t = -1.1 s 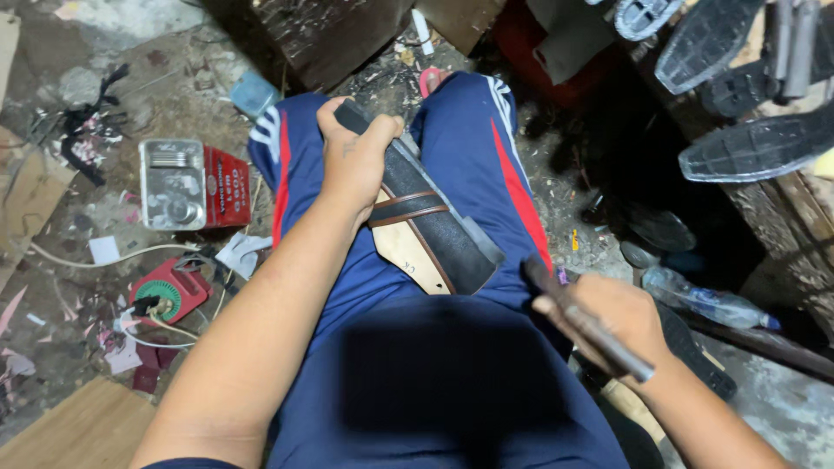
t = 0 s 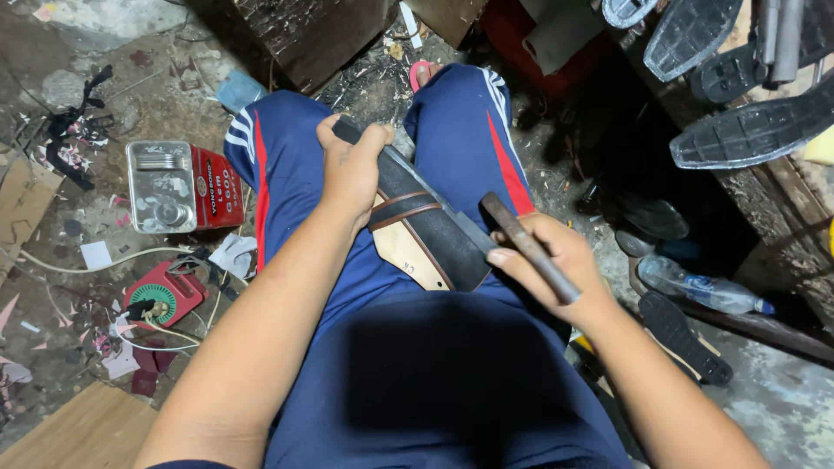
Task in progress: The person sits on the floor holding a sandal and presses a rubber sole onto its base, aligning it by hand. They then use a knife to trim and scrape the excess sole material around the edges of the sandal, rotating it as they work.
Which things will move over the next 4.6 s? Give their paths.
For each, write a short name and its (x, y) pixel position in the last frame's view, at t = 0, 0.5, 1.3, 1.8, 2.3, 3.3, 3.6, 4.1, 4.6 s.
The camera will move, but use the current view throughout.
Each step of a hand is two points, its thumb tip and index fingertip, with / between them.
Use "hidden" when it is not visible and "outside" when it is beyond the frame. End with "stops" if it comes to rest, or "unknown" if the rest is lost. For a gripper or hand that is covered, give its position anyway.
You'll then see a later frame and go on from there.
black shoe with brown strap on wooden last: (412, 212) (414, 212) (404, 230) (413, 235) (415, 234) (414, 233) (411, 230) (400, 231) (393, 234)
cobbler's hammer with wooden handle: (530, 250) (514, 186) (536, 245) (557, 294) (548, 309) (547, 316) (562, 310) (550, 304) (550, 266)
left hand: (385, 126)/(351, 111) (383, 130)/(347, 115) (394, 153)/(381, 149) (408, 161)/(408, 173) (414, 150)/(404, 153) (419, 149)/(420, 160) (405, 145)/(374, 135) (382, 145)/(345, 133) (330, 125)/(358, 141)
right hand: (495, 252)/(506, 241) (470, 185)/(490, 180) (488, 249)/(515, 245) (505, 299)/(548, 291) (524, 309)/(535, 296) (514, 313)/(529, 309) (518, 310)/(545, 300) (493, 298)/(536, 294) (498, 272)/(495, 249)

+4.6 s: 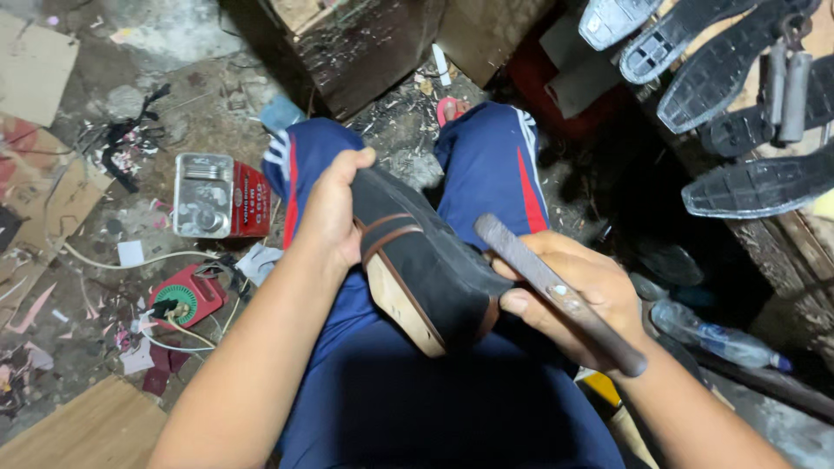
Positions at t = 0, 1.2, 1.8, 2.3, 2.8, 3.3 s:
black shoe with brown strap on wooden last: (414, 254) (410, 230) (406, 226) (378, 220) (366, 217) (364, 218)
cobbler's hammer with wooden handle: (560, 294) (518, 268) (490, 244) (450, 240) (437, 224) (450, 244)
left hand: (366, 152)/(389, 168) (381, 166)/(328, 147) (394, 156)/(327, 134) (371, 140)/(316, 107) (345, 117)/(327, 102) (332, 111)/(323, 101)
right hand: (511, 296)/(509, 275) (469, 259)/(498, 260) (441, 237)/(472, 236) (405, 227)/(432, 225) (389, 211)/(418, 214) (402, 238)/(433, 235)

